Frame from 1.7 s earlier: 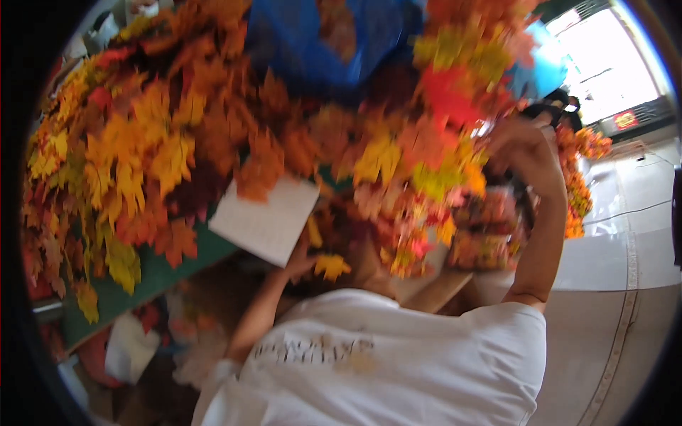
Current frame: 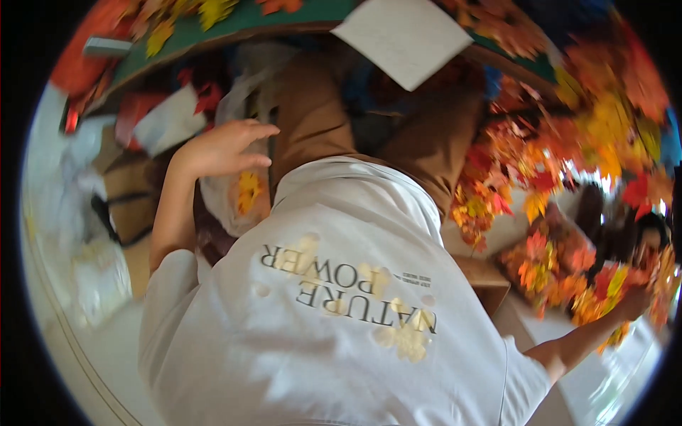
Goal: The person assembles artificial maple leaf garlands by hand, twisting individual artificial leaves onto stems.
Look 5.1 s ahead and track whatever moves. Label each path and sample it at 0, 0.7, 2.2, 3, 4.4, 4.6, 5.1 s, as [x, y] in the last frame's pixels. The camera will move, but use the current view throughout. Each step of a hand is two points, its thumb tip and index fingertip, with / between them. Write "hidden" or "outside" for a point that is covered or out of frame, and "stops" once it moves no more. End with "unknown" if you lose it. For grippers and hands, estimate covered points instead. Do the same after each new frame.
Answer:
white paper sheet: [403, 38] [415, 22] outside stops
brown branching garland stem: hidden hidden hidden [178, 262] [164, 272] [152, 310] [133, 305]
left hand: [265, 164]/[272, 133] [363, 26]/[386, 9] [201, 227]/[215, 220] [178, 263]/[178, 259] [158, 266]/[159, 263] [173, 307]/[173, 305] [170, 302]/[171, 298]
right hand: [637, 266]/[642, 265] [494, 228]/[493, 228] [382, 139]/[378, 130] [341, 117]/[339, 113] [151, 205]/[158, 208] [122, 73]/[121, 79] unknown

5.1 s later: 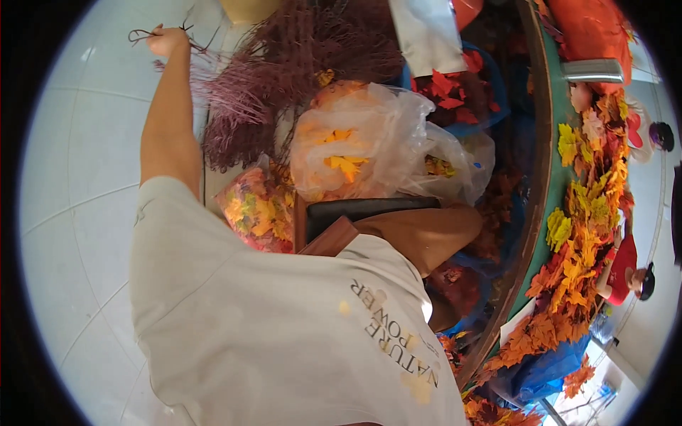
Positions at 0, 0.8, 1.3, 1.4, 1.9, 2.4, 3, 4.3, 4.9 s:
brown branching garland stem: [170, 38] [363, 76] [337, 101] [327, 121] [344, 101] [467, 277] [434, 298] [456, 367] [409, 308]
left hand: [157, 28]/[163, 27] [314, 5]/[322, 2] [323, 38]/[328, 38] [307, 30]/[312, 31] [276, 9]/[282, 8] [155, 16]/[152, 21] [403, 248]/[428, 243] [485, 345]/[486, 343] [476, 367]/[458, 346]
right hand: [613, 361]/[622, 347] [482, 384]/[495, 370] [348, 127]/[355, 107] [345, 142]/[351, 133] [378, 139]/[366, 142] [504, 297]/[497, 295] [487, 349]/[484, 345] [483, 363]/[494, 358] [415, 362]/[423, 360]

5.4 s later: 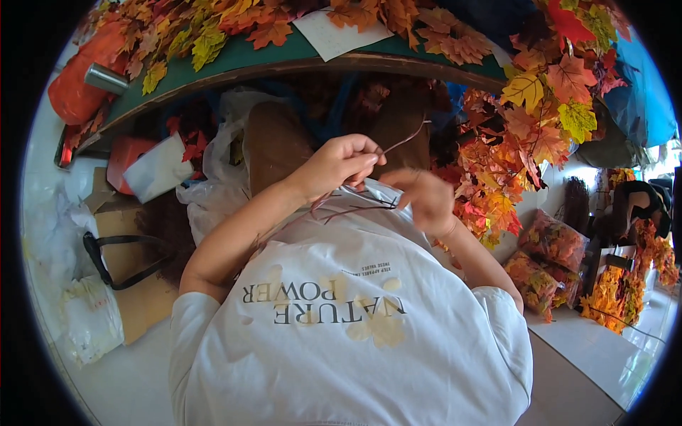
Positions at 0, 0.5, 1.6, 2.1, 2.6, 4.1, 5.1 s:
brown branching garland stem: [357, 186] [386, 159] [317, 157] [282, 156] [272, 143] [292, 136] [309, 152]
coral-orange maple leaf pair: hidden hidden hidden hidden [269, 27] [281, 46] [262, 70]
left hand: [377, 157]/[381, 163] [345, 157]/[349, 149] [271, 92]/[283, 82] [265, 109]/[260, 91] [259, 119]/[256, 106] [271, 78]/[263, 66] [274, 103]/[271, 91]
right hand: [402, 195]/[398, 194] [416, 115]/[410, 115] [290, 107]/[285, 120] [296, 73]/[297, 72] [290, 8]/[280, 5] [284, 62]/[281, 62] [267, 91]/[265, 76]

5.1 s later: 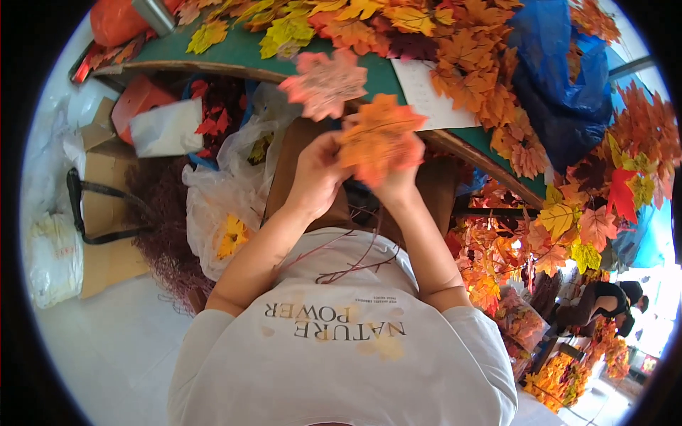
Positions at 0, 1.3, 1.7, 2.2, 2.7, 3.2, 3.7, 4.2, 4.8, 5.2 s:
brown branching garland stem: [373, 224] [289, 169] [276, 166] [281, 166] [290, 178] [329, 214] [327, 216] [323, 213] [323, 210] [329, 209]
coral-orange maple leaf pair: [354, 109] [230, 101] [221, 106] [228, 106] [231, 103] [270, 118] [272, 122] [286, 124] [296, 116] [299, 117]
yellow-green maple leaf pair: hidden [263, 10] [263, 14] [267, 16] [329, 86] [351, 117] [350, 120] [358, 133] [367, 130] [366, 129]
left hand: [350, 150]/[349, 133] [276, 132]/[277, 106] [263, 128]/[267, 106] [270, 128]/[274, 107] [281, 127]/[280, 106] [330, 158]/[325, 135] [330, 159]/[325, 137] [336, 160]/[333, 137] [340, 161]/[340, 141] [340, 159]/[341, 141]
right hand: [355, 140]/[360, 122] [276, 4]/outside [278, 10]/[290, 9] [258, 7]/outside [331, 94]/[330, 82] [352, 144]/[349, 132] [347, 147]/[346, 137] [347, 157]/[353, 139] [354, 154]/[359, 142] [357, 154]/[359, 146]

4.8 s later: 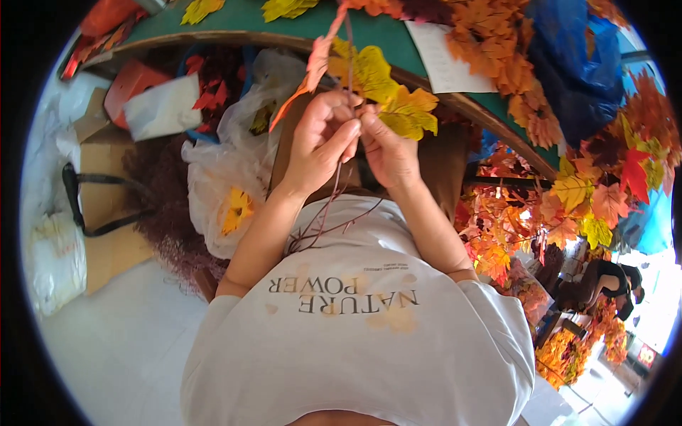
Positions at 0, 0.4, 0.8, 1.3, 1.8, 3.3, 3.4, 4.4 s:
brown branching garland stem: [338, 176] [344, 175] [344, 176] [346, 180] [345, 180] [295, 170] [293, 172] [322, 167]
coral-orange maple leaf pair: [307, 77] [310, 78] [309, 79] [305, 93] [305, 93] [307, 67] [305, 66] [276, 66]
yellow-green maple leaf pair: [384, 92] [382, 90] [385, 91] [374, 89] [377, 93] [292, 69] [294, 67] [311, 54]
amber maple leaf pair: hidden hidden hidden hidden hidden [463, 44] [468, 39] [407, 63]
left hand: [356, 123]/[355, 102] [356, 121]/[355, 102] [355, 122]/[352, 101] [360, 124]/[356, 105] [358, 124]/[355, 104] [317, 113]/[322, 114] [315, 111]/[321, 110] [333, 111]/[335, 87]
right hand: [369, 117]/[373, 104] [371, 117]/[373, 109] [374, 117]/[373, 109] [373, 117]/[368, 110] [370, 120]/[369, 113] [453, 39]/[466, 34] [453, 40]/[467, 35] [427, 65]/[417, 66]

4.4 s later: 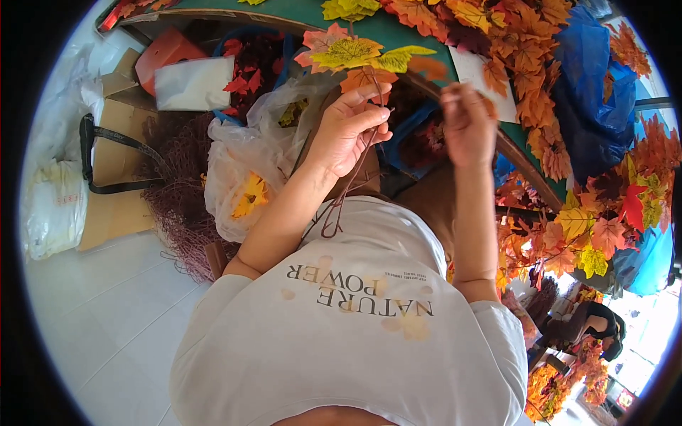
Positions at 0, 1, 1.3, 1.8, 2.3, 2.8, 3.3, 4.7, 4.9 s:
brown branching garland stem: [362, 160] [366, 162] [368, 163] [374, 147] [392, 142] [383, 151] [372, 146] [352, 150] [360, 161]
coral-orange maple leaf pair: [339, 59] [332, 55] [331, 52] [273, 100] hidden hidden hidden hidden hidden
yellow-green maple leaf pair: [373, 55] [383, 64] [379, 68] [302, 91] [303, 92] [303, 113] [322, 89] [312, 91] [291, 104]
amber maple leaf pair: [453, 83] [405, 102] [412, 109] [364, 72] [365, 63] [343, 72] [359, 61] [342, 52] [321, 54]
red-orange maple leaf pair: hidden hidden hidden hidden hidden hidden hidden outside [461, 19]
left hand: [384, 110]/[387, 90] [388, 115]/[385, 93] [390, 117]/[388, 99] [359, 92]/[357, 88] [360, 94]/[364, 93] [378, 119]/[385, 123] [377, 122]/[382, 110] [364, 109]/[367, 98] [367, 107]/[366, 95]
right hand: [470, 88]/[461, 87] [406, 112]/[405, 103] [405, 116]/[410, 107] [378, 132]/[382, 113] [392, 123]/[394, 113] [405, 127]/[405, 99] [448, 8]/outside [526, 8]/[522, 4] [479, 28]/[477, 22]

